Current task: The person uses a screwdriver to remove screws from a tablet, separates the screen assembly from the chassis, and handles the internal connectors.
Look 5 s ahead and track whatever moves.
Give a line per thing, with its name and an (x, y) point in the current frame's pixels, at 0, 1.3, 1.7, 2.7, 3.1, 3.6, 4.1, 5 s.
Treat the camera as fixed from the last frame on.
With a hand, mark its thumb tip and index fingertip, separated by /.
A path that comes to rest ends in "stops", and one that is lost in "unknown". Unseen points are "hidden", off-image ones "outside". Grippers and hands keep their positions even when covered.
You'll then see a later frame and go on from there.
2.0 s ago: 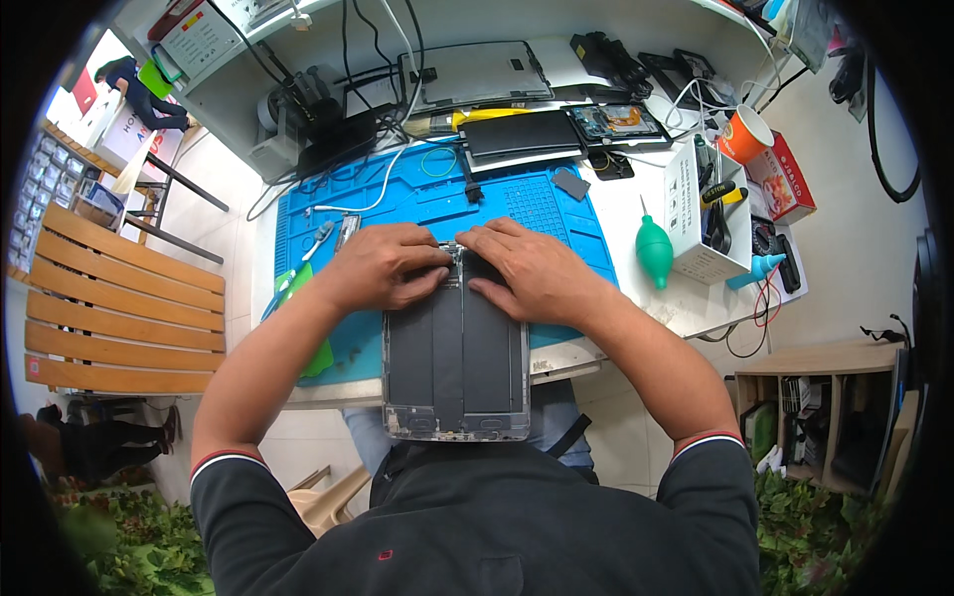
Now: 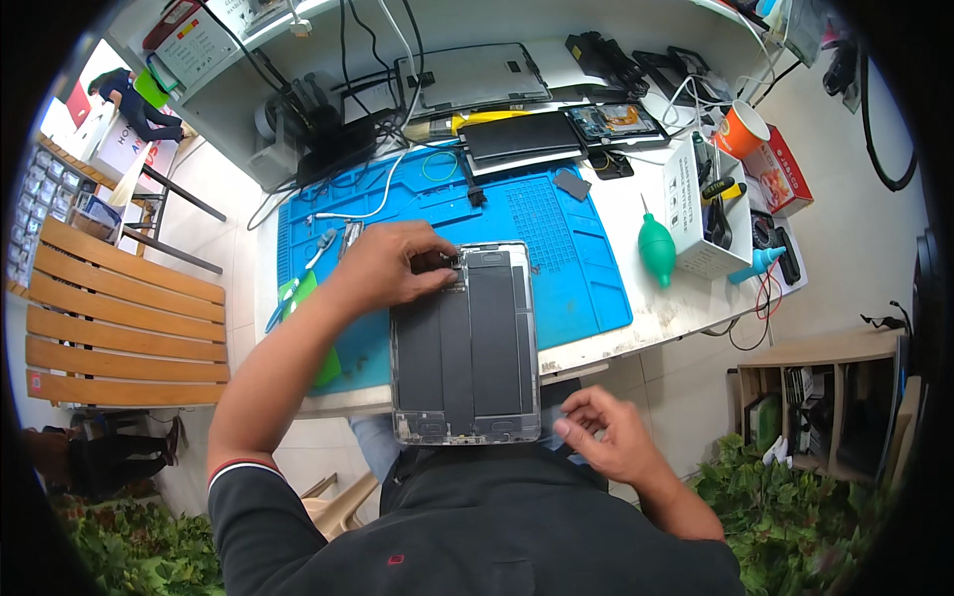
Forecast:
open tablet chassis with black battery: (464, 347) (493, 361) (497, 366) (488, 365) (495, 364) stops
left hand: (448, 275)/(451, 257) (410, 323)/(403, 310) (410, 321)/(402, 314) (400, 315)/(393, 310) (404, 320)/(395, 313) (403, 324)/(394, 317) (409, 328)/(390, 308) (404, 328)/(403, 301)
right hand: (555, 430)/(561, 411) (603, 355)/(580, 330) (609, 357)/(582, 334) (601, 366)/(591, 296) (596, 377)/(598, 300) (585, 387)/(594, 326) (586, 399)/(599, 338) (584, 401)/(602, 336)

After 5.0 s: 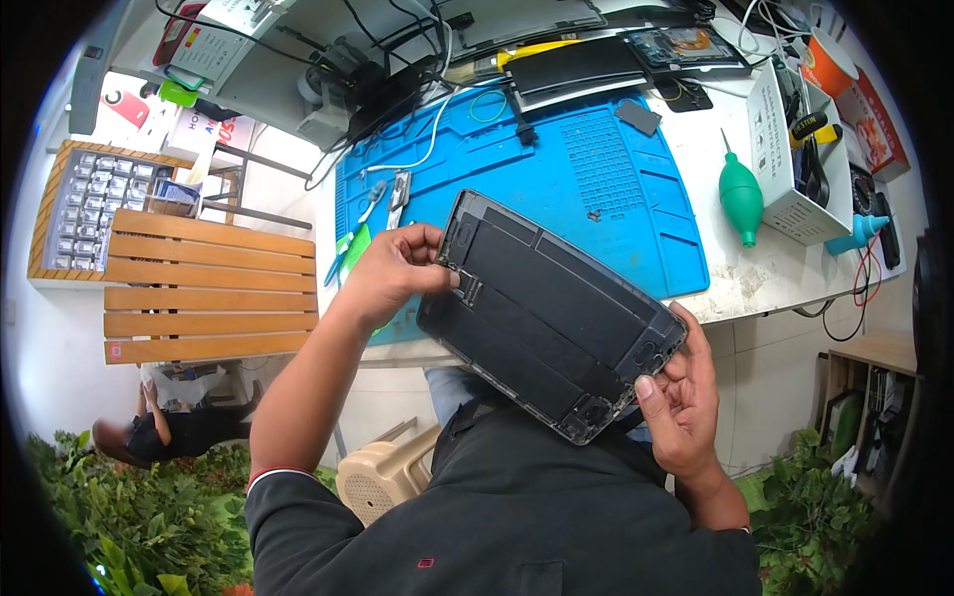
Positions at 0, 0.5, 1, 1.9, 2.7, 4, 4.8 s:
right hand: (644, 380)/(675, 302) (643, 375)/(674, 297) (642, 368)/(669, 293) (647, 358)/(667, 290) (646, 357)/(669, 288) (649, 353)/(675, 284) (653, 349)/(673, 277)

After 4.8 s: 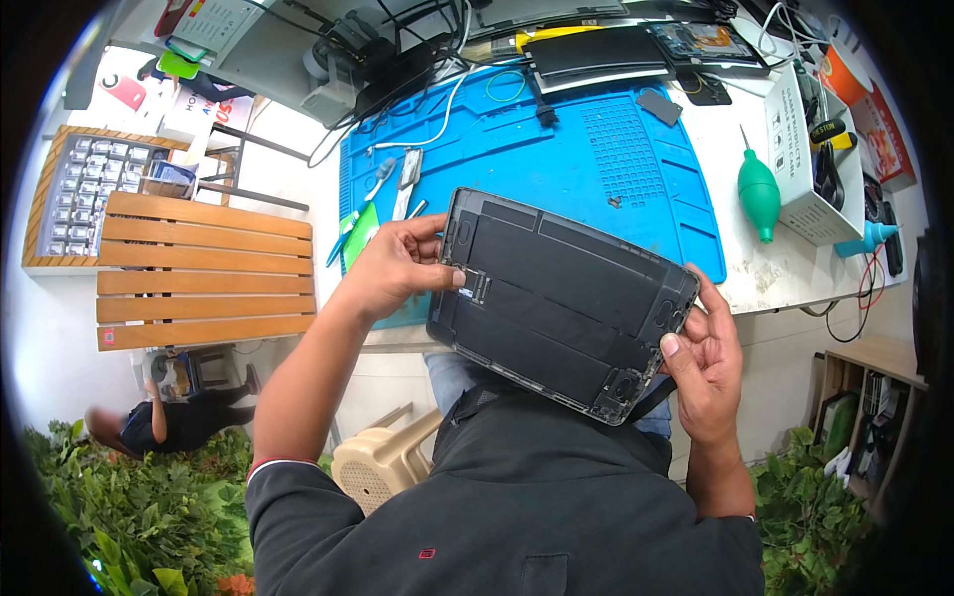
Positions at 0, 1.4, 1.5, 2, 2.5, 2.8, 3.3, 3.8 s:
open tablet chassis with black battery: (560, 305) (560, 302) (561, 302) (560, 302) (565, 289) (558, 263) (553, 255) (554, 253)
left hand: (458, 278)/(473, 225) (454, 277)/(472, 216) (453, 282)/(472, 218) (454, 286)/(473, 227) (444, 268)/(452, 207) (445, 267)/(444, 216) (431, 273)/(458, 209) (427, 273)/(447, 216)
right hand: (669, 339)/(689, 268) (672, 329)/(690, 259) (672, 329)/(691, 260) (671, 329)/(692, 259) (679, 291)/(692, 233) (669, 249)/(675, 193) (655, 190)/(646, 156) (479, 362)/(481, 277)

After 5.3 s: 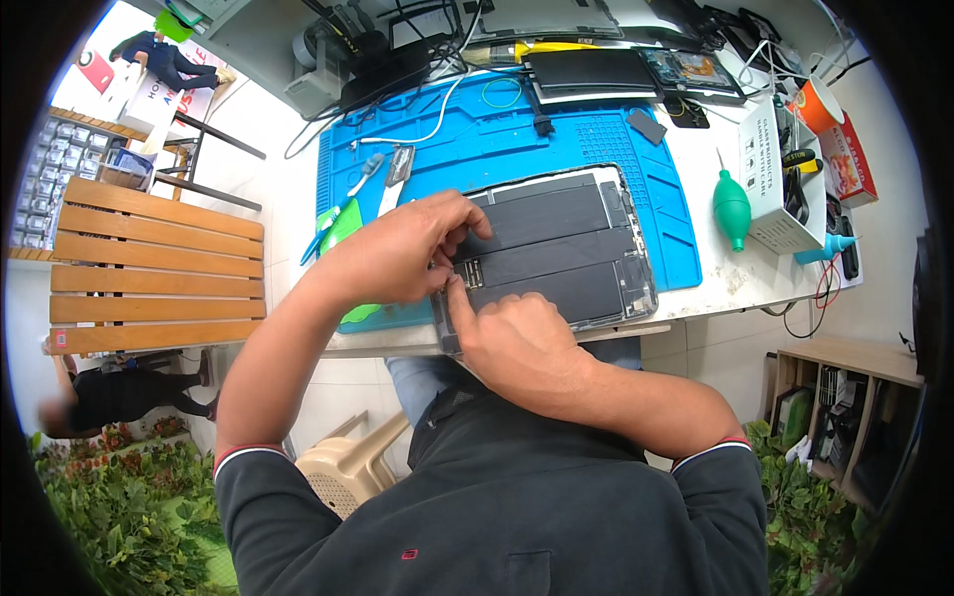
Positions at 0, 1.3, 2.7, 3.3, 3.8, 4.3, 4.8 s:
left hand: (446, 278)/(480, 237) (423, 292)/(446, 276) (384, 291)/(393, 270) (385, 324)/(386, 299) stops
right hand: (484, 339)/(464, 280) (473, 353)/(464, 283) (496, 360)/(470, 275) (504, 358)/(468, 277) (502, 343)/(464, 278) (506, 340)/(468, 276) (498, 332)/(462, 276)

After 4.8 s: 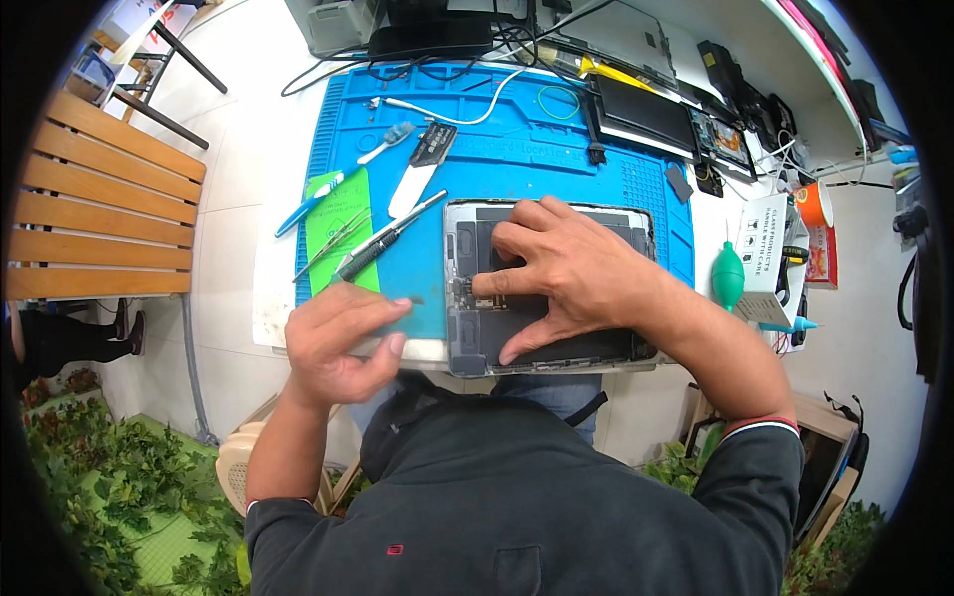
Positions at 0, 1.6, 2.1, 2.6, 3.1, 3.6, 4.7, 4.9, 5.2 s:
left hand: (389, 332)/(400, 304) (432, 351)/(414, 314) (433, 331)/(424, 293) (464, 287)/(466, 259) (447, 282)/(455, 262) (581, 122)/(575, 106) (398, 120)/(397, 102) (370, 177)/(372, 159) (352, 172)/(362, 150)
right hand: (510, 356)/(483, 291) (662, 352)/(666, 327) (640, 345)/(635, 321) (658, 350)/(654, 330) (646, 363)/(644, 334) (667, 366)/(666, 344) (682, 292)/(692, 294) (677, 292)/(685, 293) (701, 251)/(704, 250)

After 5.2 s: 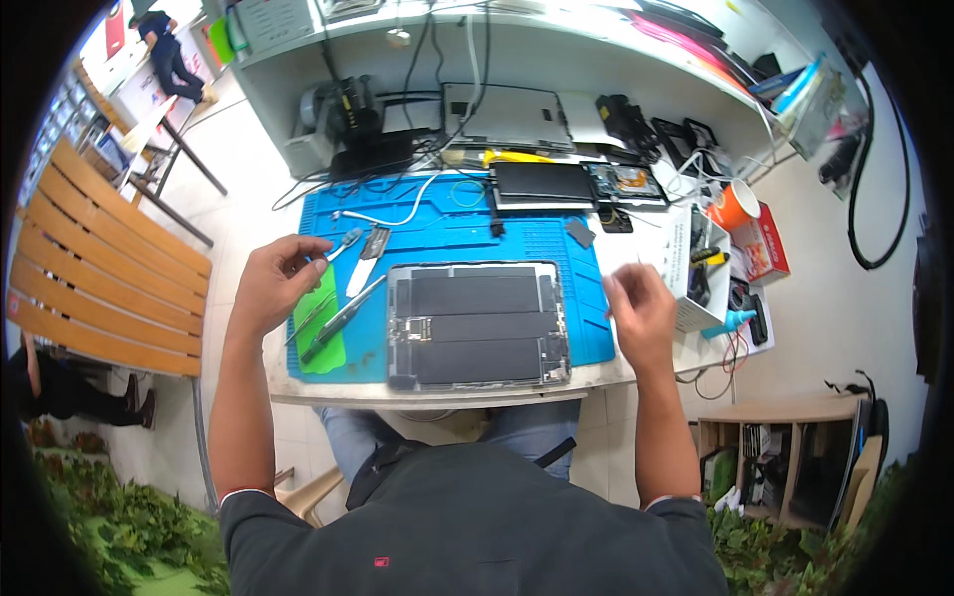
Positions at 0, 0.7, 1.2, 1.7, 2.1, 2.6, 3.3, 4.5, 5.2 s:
tablet screen assembly with silver back: (505, 115) (505, 115) (503, 116) (543, 139) (530, 242) (460, 218) (467, 244) (464, 253) (462, 257)
left hand: (324, 265)/(330, 249) (479, 112)/(447, 91) (438, 107)/(434, 108) (462, 141)/(462, 116) (447, 248)/(448, 205) (379, 250)/(362, 203) (385, 276)/(385, 246) (367, 261)/(353, 228) (407, 312)/(396, 323)
right hand: (607, 282)/(612, 280) (582, 136)/(582, 142) (573, 133)/(568, 139) (628, 163)/(620, 149) (623, 281)/(618, 254) (541, 235)/(540, 209) (531, 251)/(539, 233) (476, 234)/(470, 213) (471, 234)/(465, 216)

